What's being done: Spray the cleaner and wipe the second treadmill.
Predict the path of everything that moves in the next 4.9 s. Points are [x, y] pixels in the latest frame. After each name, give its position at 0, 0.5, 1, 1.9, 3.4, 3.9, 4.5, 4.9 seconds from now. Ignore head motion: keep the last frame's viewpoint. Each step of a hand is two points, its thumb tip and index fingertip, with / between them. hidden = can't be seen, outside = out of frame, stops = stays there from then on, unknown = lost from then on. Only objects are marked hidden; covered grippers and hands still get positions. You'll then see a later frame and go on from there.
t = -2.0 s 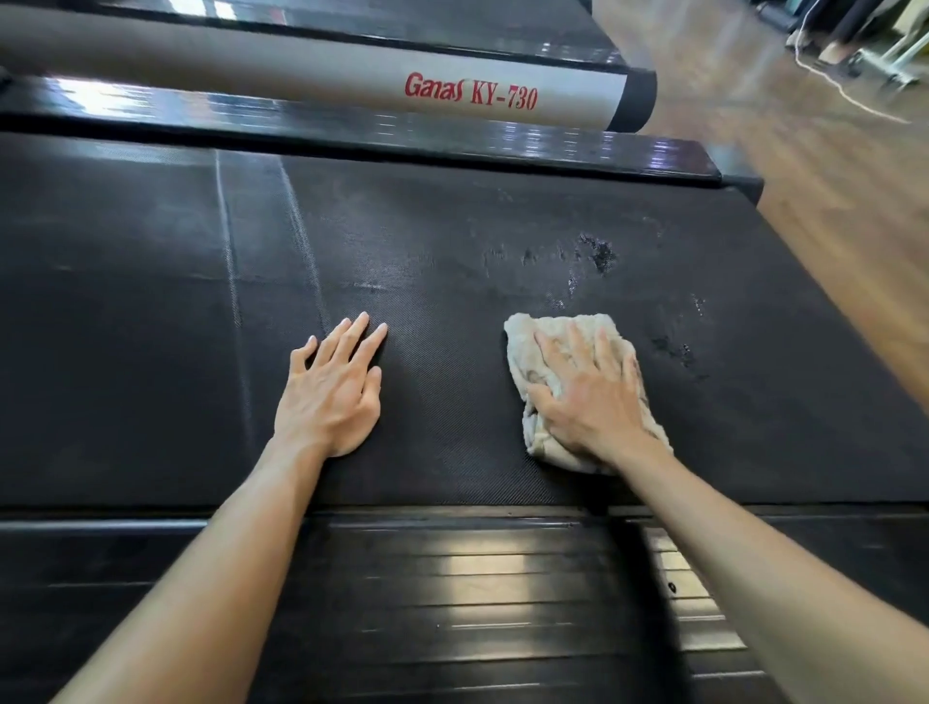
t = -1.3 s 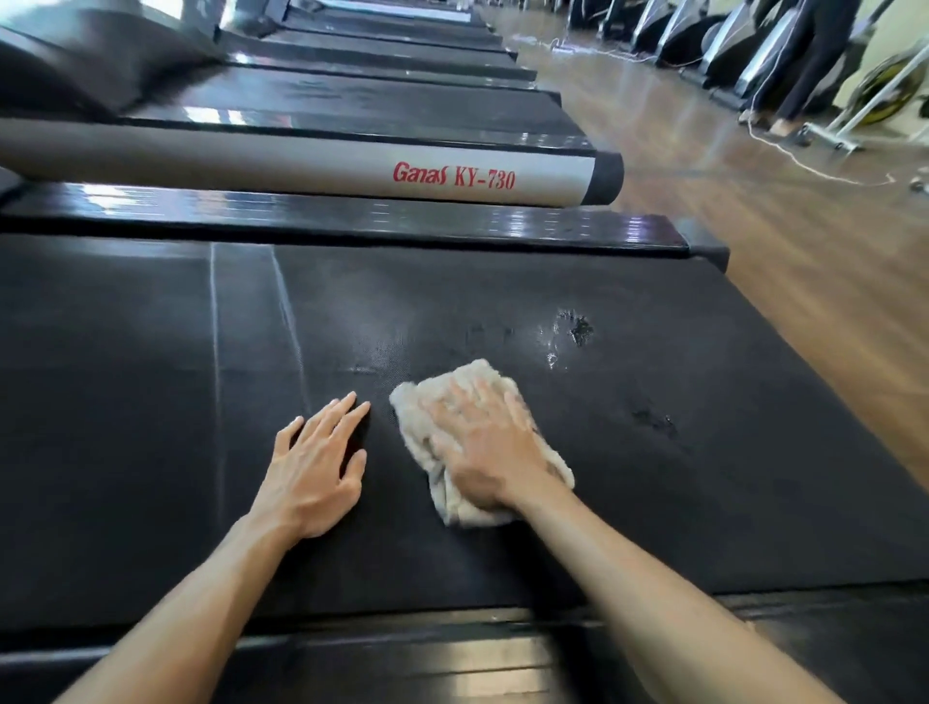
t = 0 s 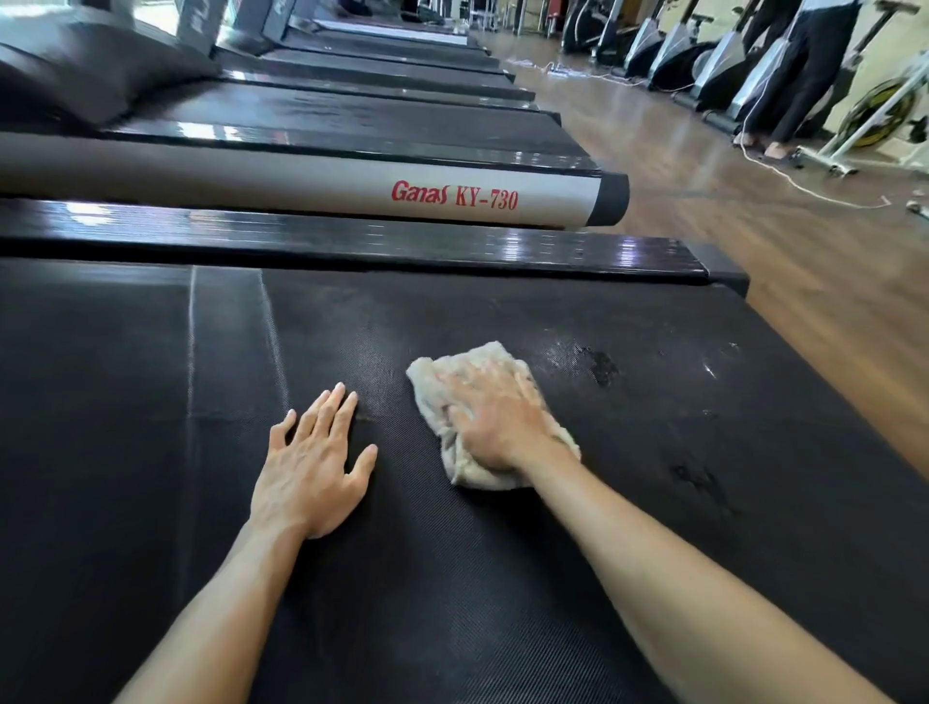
folded off-white cleaning cloth: [488, 415] [470, 410] [469, 398] [503, 384] [508, 396] [495, 361] [458, 343] [462, 315]
left hand: [369, 444]/[350, 388] [369, 444]/[348, 389] [371, 445]/[346, 388] [370, 446]/[347, 389] [370, 440]/[348, 388] [379, 421]/[359, 373] [370, 361]/[348, 317] [369, 360]/[339, 314]
right hand: [457, 411]/[441, 388] [436, 404]/[419, 377] [437, 395]/[423, 378] [478, 374]/[465, 361] [479, 384]/[467, 359] [464, 347]/[453, 322] [431, 335]/[418, 314] [433, 305]/[424, 298]

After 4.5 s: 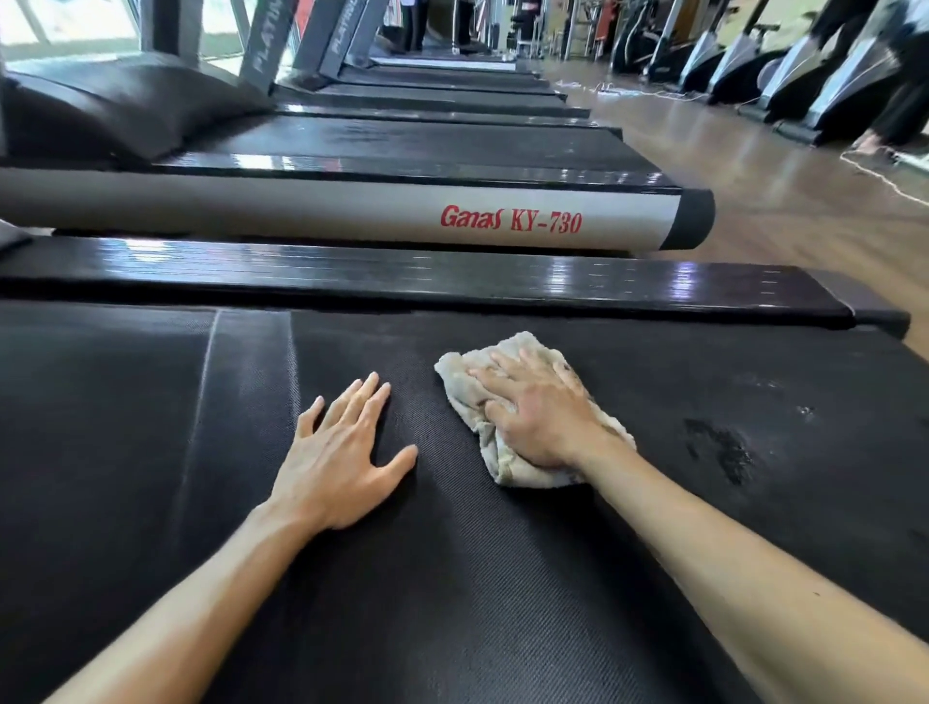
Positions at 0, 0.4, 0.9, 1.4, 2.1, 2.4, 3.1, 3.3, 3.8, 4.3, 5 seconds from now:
folded off-white cleaning cloth: [525, 409] [530, 370] [500, 367] [434, 359] [450, 363] [407, 408] [548, 520] [665, 538] outside outside outside
left hand: [412, 443]/[386, 376] [411, 442]/[376, 371] [410, 441]/[371, 370] [410, 443]/[359, 370] [411, 446]/[356, 373] [305, 449]/[280, 364] [413, 569]/[379, 456] [597, 649]/[530, 492] outside outside/[648, 644] outside/[644, 637]
right hand: [491, 399]/[474, 369] [493, 358]/[480, 346] [465, 354]/[460, 337] [392, 352]/[395, 343] [417, 349]/[420, 355] [377, 407]/[350, 391] [519, 526]/[464, 486] [623, 532]/[577, 483] outside outside outside

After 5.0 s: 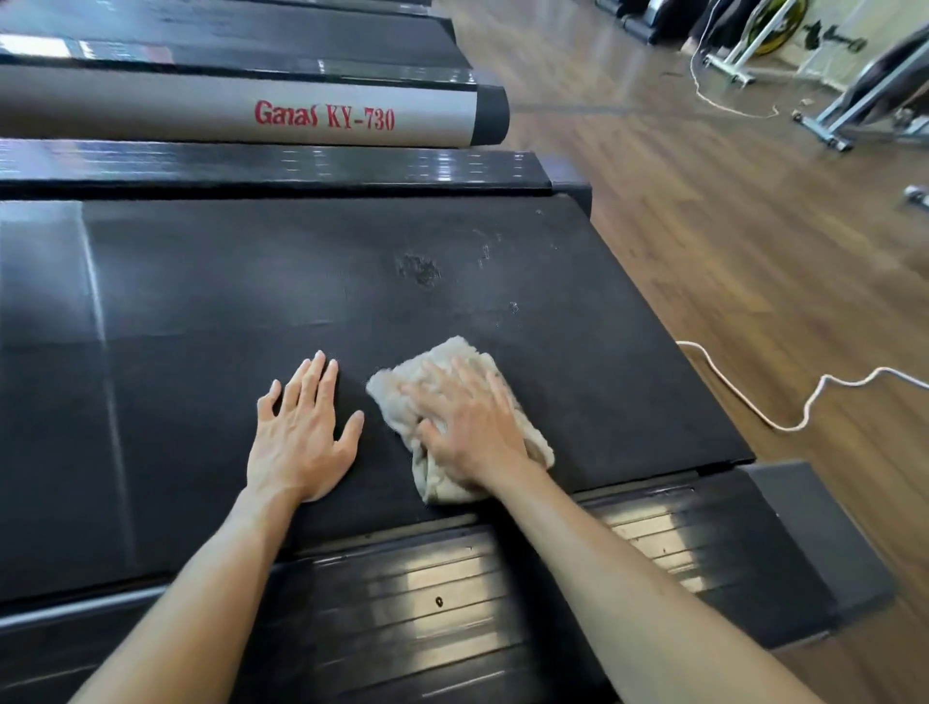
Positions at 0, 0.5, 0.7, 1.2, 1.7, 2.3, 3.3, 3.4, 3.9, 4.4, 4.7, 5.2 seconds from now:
folded off-white cleaning cloth: [457, 421] [488, 431] [510, 390] [505, 385] [494, 389] [508, 403] [494, 345] [473, 326] [469, 321] [446, 294] [478, 284] [453, 270]
left hand: [355, 412]/[327, 362] [359, 416]/[333, 359] [390, 402]/[368, 347] [383, 390]/[359, 342] [382, 392]/[360, 344] [382, 392]/[360, 346] [383, 394]/[360, 349] [384, 394]/[362, 346] [384, 390]/[360, 344] [370, 325]/[339, 275] [362, 312]/[329, 263] [362, 311]/[329, 261]
right hand: [423, 419]/[405, 391] [458, 432]/[433, 397] [472, 374]/[465, 348] [472, 376]/[458, 348] [458, 384]/[440, 359] [484, 404]/[452, 378] [466, 334]/[451, 322] [443, 314]/[432, 300] [440, 317]/[427, 310] [422, 291]/[412, 286] [457, 270]/[442, 255] [428, 256]/[417, 251]

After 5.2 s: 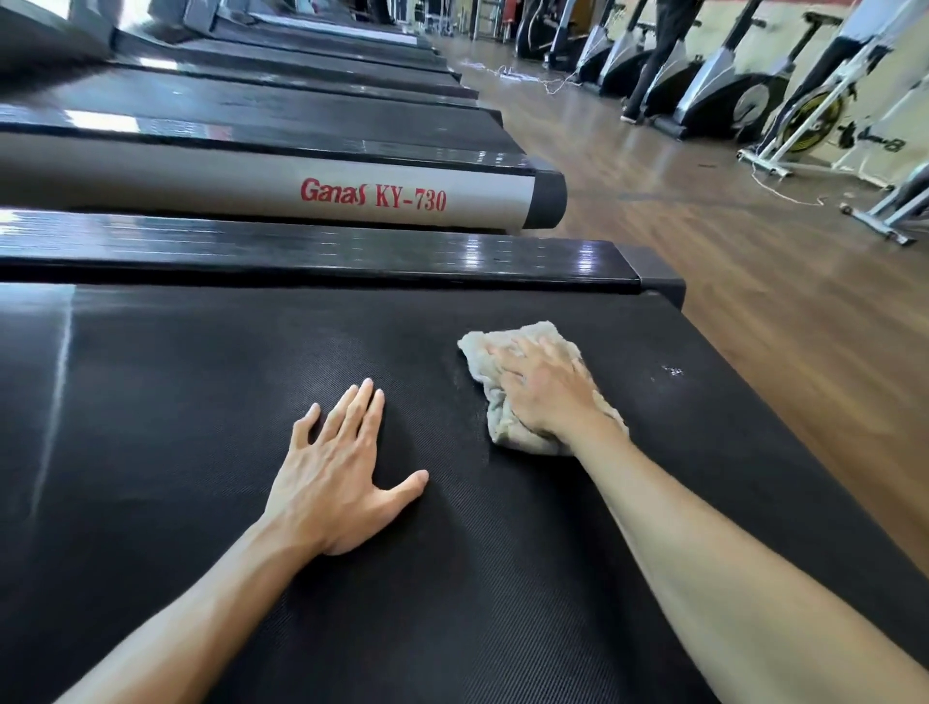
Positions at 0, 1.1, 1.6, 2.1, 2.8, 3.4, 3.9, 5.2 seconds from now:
folded off-white cleaning cloth: [537, 389] [485, 372] [501, 377] [495, 355] [472, 320] [525, 351] [579, 351] [624, 382]
left hand: [425, 465]/[379, 379] [424, 466]/[379, 380] [402, 396]/[369, 339] [397, 394]/[362, 338] [397, 395]/[355, 336] [470, 365]/[442, 314] [493, 376]/[459, 326] [493, 380]/[465, 322]
right hand: [506, 370]/[487, 358] [453, 358]/[439, 358] [474, 364]/[452, 354] [461, 338]/[447, 338] [444, 302]/[449, 321] [504, 340]/[481, 337] [555, 337]/[532, 326] [607, 371]/[574, 358]

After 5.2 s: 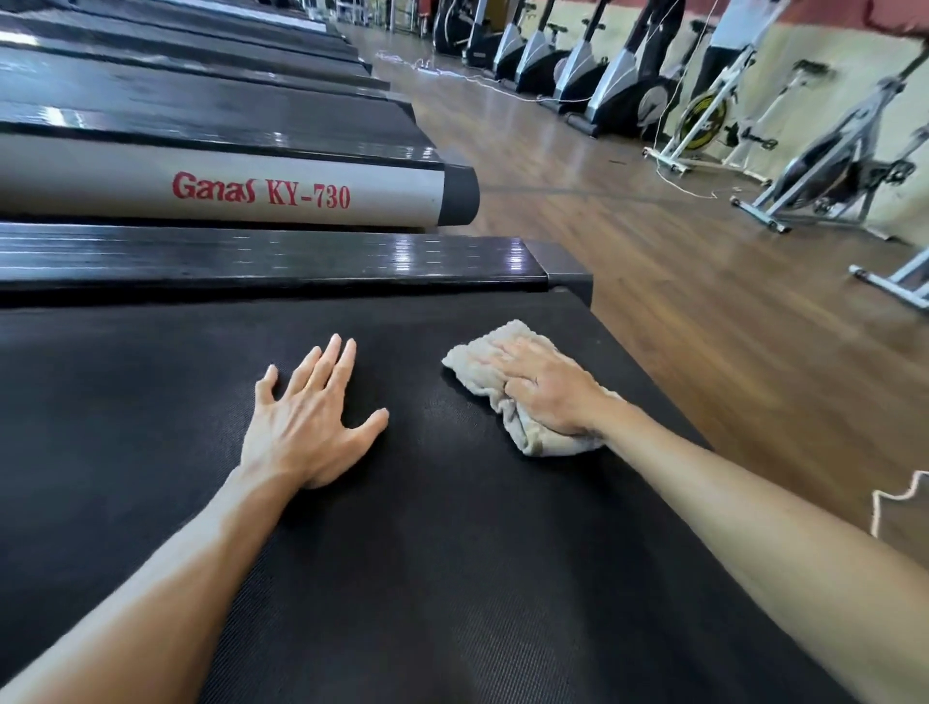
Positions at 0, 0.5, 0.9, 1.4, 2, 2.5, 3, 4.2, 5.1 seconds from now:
folded off-white cleaning cloth: [530, 389] [534, 394] [597, 469] [629, 555] outside outside outside [721, 605] [763, 592]
left hand: [381, 403]/[347, 337] [405, 494]/[367, 404] [477, 598]/[404, 466] [529, 699]/[451, 538] [511, 676]/[445, 560] outside/[449, 570] outside/[445, 571] outside/[449, 569] [603, 620]/[533, 502]
right hand: [510, 379]/[478, 367] [508, 387]/[490, 389] [571, 452]/[565, 461] [598, 558]/[589, 538] outside/[610, 644] outside/[617, 660] outside/[621, 644] [666, 597]/[618, 541] [721, 578]/[669, 523]

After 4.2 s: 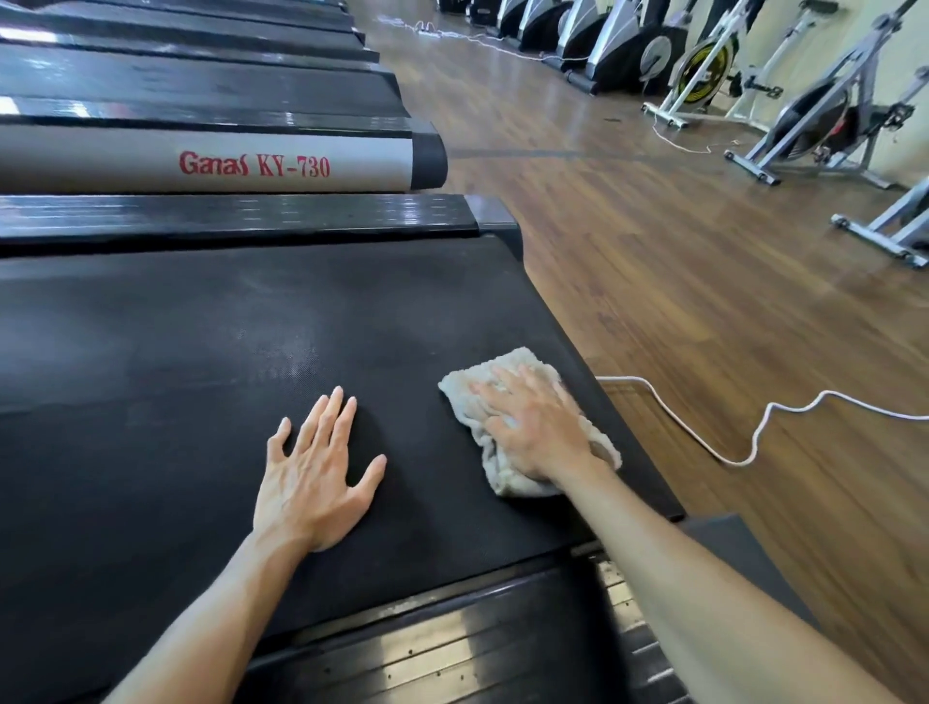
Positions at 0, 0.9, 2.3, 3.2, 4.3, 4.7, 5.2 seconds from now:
folded off-white cleaning cloth: [527, 422] [563, 419] [580, 416] [557, 366] [481, 315] [472, 299] [478, 303]
left hand: [376, 453]/[347, 395] [434, 418]/[412, 364] [433, 419]/[409, 364] [416, 339]/[399, 299] [415, 313]/[396, 275] stops
right hand: [486, 414]/[470, 390] [532, 408]/[510, 381] [550, 402]/[532, 375] [534, 352]/[514, 333] [460, 308]/[441, 293] [448, 289]/[435, 276] [459, 297]/[441, 287]

